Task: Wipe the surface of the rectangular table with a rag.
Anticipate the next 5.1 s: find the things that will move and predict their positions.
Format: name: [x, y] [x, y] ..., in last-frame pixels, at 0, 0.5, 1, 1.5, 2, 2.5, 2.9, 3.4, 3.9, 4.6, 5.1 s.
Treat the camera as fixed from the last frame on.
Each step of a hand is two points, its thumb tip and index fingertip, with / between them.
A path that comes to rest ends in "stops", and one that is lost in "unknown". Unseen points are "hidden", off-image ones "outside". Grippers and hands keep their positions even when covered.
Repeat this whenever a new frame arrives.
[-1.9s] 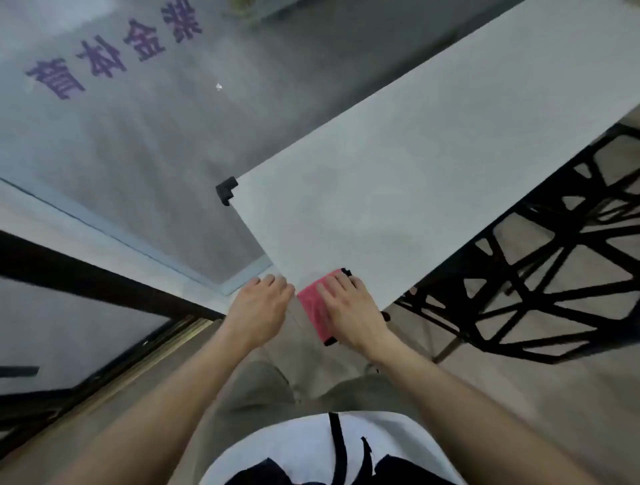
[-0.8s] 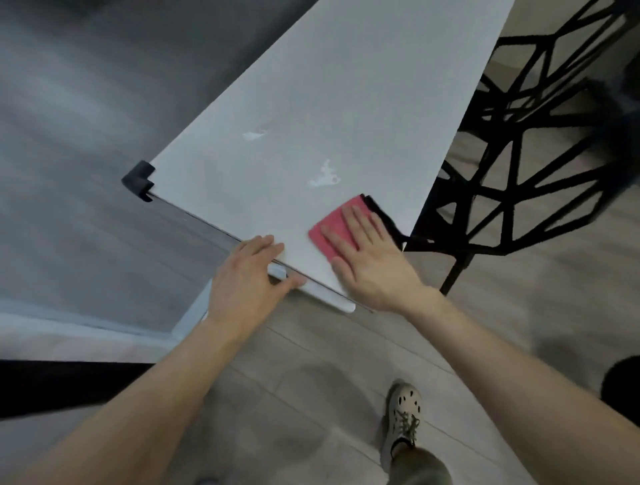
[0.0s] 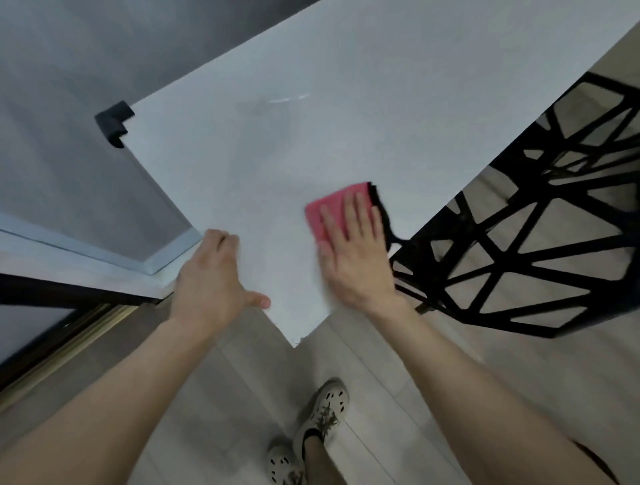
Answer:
pink rag with black trim: [345, 219] [293, 274] [319, 259] [276, 251] [302, 280] [255, 219] [304, 236] [239, 198] [290, 226] [392, 162] [360, 113]
left hand: [277, 308]/[237, 245] [270, 309]/[237, 242] [212, 250]/[235, 229] [178, 198]/[199, 178] [170, 174]/[187, 143] [171, 175]/[188, 145] [170, 174]/[190, 143] [169, 173]/[187, 142] [236, 248]/[215, 207] [296, 285]/[231, 206] [297, 284]/[230, 202]
right hand: [327, 235]/[333, 199] [284, 312]/[267, 277] [301, 273]/[308, 237] [255, 249]/[284, 226] [287, 256]/[324, 254] [231, 219]/[263, 200] [283, 220]/[316, 213] [213, 200]/[238, 176] [277, 243]/[277, 204] [377, 178]/[371, 148] [339, 125]/[336, 96]

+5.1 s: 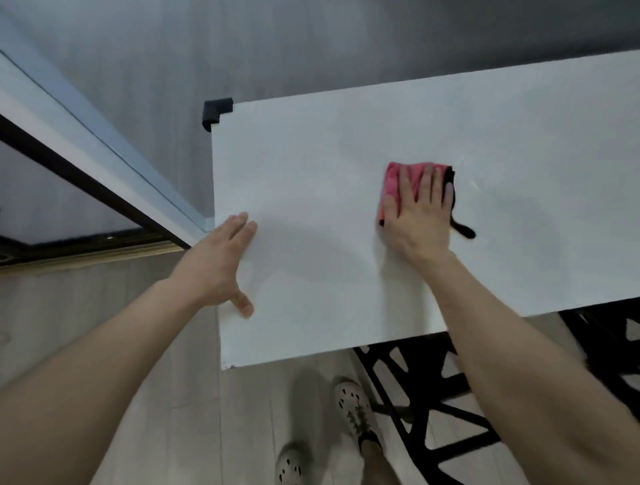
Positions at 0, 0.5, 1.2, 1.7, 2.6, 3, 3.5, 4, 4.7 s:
pink rag with black trim: [417, 195] [301, 223] [322, 144] [275, 130] [247, 123] [234, 140] [284, 236] [424, 303] [507, 256]
left hand: [260, 317]/[252, 216] [252, 258]/[249, 186] [231, 216]/[230, 173] [210, 117]/[216, 103] [221, 129]/[218, 121] [218, 127]/[207, 121] [242, 200]/[272, 159] [304, 245]/[350, 183] [313, 248]/[356, 174]
right hand: [388, 197]/[404, 169] [293, 248]/[274, 222] [300, 151]/[305, 125] [263, 136]/[270, 110] [230, 125]/[252, 105] [216, 135]/[241, 117] [263, 233]/[296, 215] [401, 279]/[440, 276] [485, 245]/[512, 229]

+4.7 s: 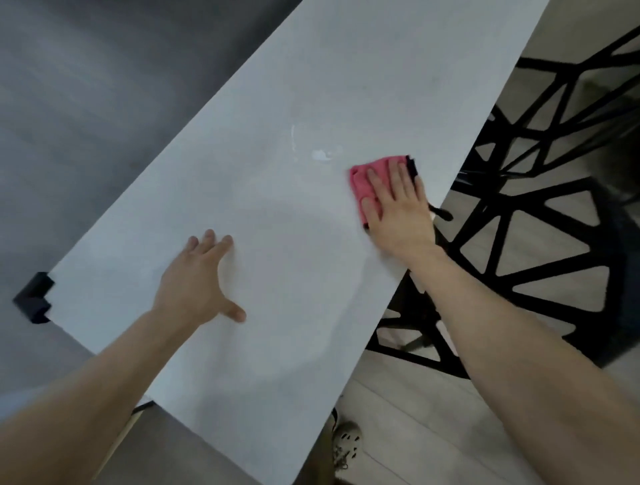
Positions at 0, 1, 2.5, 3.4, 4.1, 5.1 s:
pink rag with black trim: [385, 190] [374, 227] [373, 205] [243, 227] [196, 149] [431, 156]
left hand: [253, 323]/[227, 231] [354, 296]/[290, 228] [224, 292]/[195, 199] [196, 256]/[126, 194] [198, 260]/[129, 202] [300, 249]/[247, 184]
right hand: [366, 197]/[371, 168] [364, 244]/[350, 203] [350, 199]/[378, 180] [228, 240]/[219, 205] [188, 158]/[171, 138] [407, 151]/[426, 129]

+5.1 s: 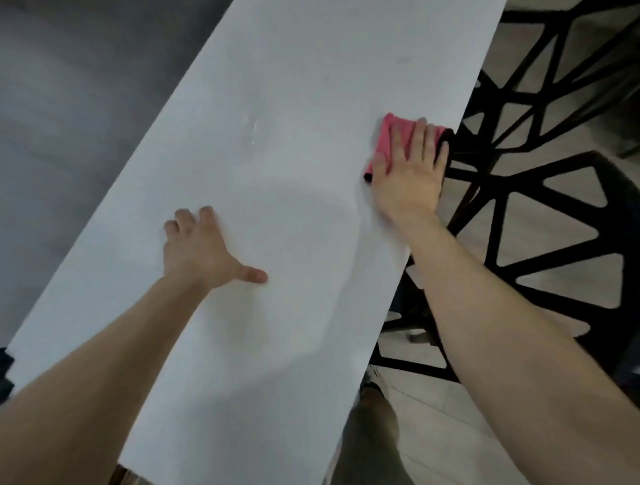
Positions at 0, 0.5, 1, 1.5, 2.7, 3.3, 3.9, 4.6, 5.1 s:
pink rag with black trim: [409, 152] [294, 212] [296, 175] [329, 87] [212, 79] [220, 52] [223, 154] [325, 139] [428, 80]
left hand: [275, 281]/[208, 214] [275, 281]/[209, 215] [276, 274]/[205, 203] [273, 273]/[203, 203] [195, 224]/[125, 152] [196, 226]/[122, 149] [196, 225]/[124, 148] [320, 184]/[252, 123] [369, 167]/[297, 108]
right hand: [381, 151]/[400, 121] [283, 232]/[267, 201] [288, 193]/[277, 161] [299, 97]/[312, 69] [188, 93]/[182, 67] [199, 57]/[196, 33] [221, 172]/[199, 148] [323, 156]/[303, 132] [423, 103]/[407, 73]

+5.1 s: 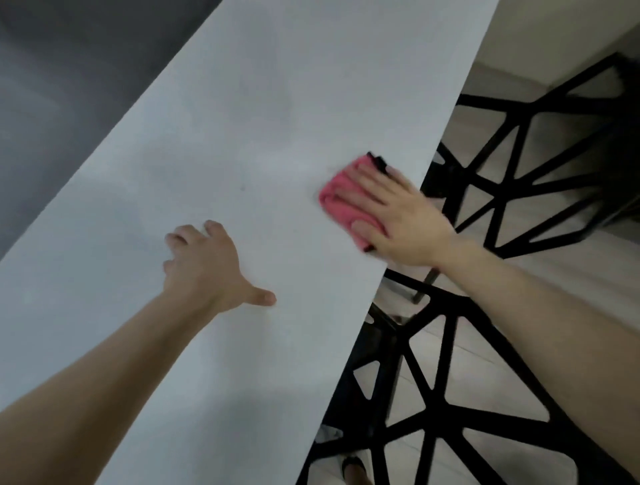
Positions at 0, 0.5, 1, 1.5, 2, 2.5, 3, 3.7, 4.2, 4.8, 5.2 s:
pink rag with black trim: [360, 198] [330, 219] [373, 186] [368, 195] [355, 211] [359, 195] [343, 191] [344, 85] [331, 145] [284, 55] [274, 72]
left hand: [283, 301]/[205, 220] [283, 302]/[206, 223] [321, 295]/[281, 238] [354, 297]/[293, 231] [354, 305]/[283, 211] [384, 246]/[289, 186] [384, 241]/[287, 185] [373, 249]/[275, 190] [318, 199]/[220, 170] [315, 199]/[217, 169] [271, 219]/[196, 189]
right hand: [354, 224]/[337, 186] [321, 243]/[306, 206] [351, 197]/[352, 156] [347, 210]/[341, 167] [340, 237]/[324, 191] [361, 228]/[324, 197] [350, 219]/[310, 198] [326, 104]/[315, 71] [342, 173]/[302, 159] [269, 74]/[248, 52] [253, 89]/[239, 59]

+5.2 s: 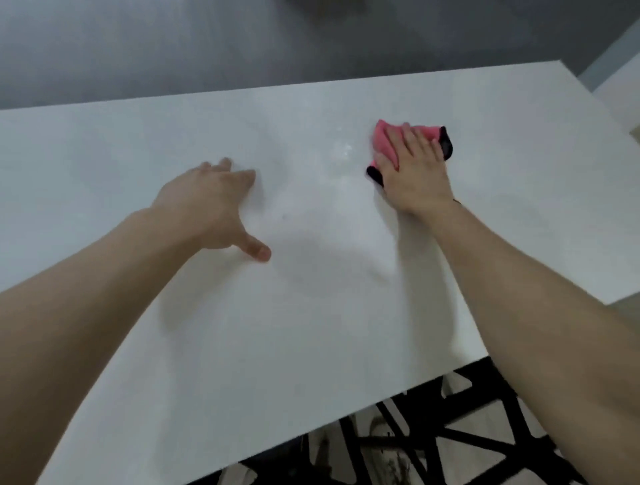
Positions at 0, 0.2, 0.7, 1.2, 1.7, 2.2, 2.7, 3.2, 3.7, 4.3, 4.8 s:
pink rag with black trim: [409, 154] [307, 238] [364, 147] [343, 122] [296, 126] [361, 98] [436, 104] [422, 117] [433, 245] [550, 246] [504, 283]
left hand: [281, 267]/[255, 184] [278, 261]/[256, 171] [280, 256]/[258, 167] [280, 253]/[254, 176] [283, 257]/[257, 159] [283, 256]/[258, 156] [285, 257]/[259, 155] [386, 279]/[392, 170] [394, 290]/[394, 178] [435, 351]/[421, 247] [431, 374]/[404, 258]
right hand: [378, 152]/[390, 122] [292, 267]/[274, 222] [335, 159]/[342, 120] [304, 128]/[318, 93] [275, 145]/[267, 108] [331, 104]/[342, 75] [403, 103]/[420, 77] [397, 126]/[400, 95] [399, 271]/[406, 221] [517, 235]/[540, 214] [472, 281]/[496, 249]

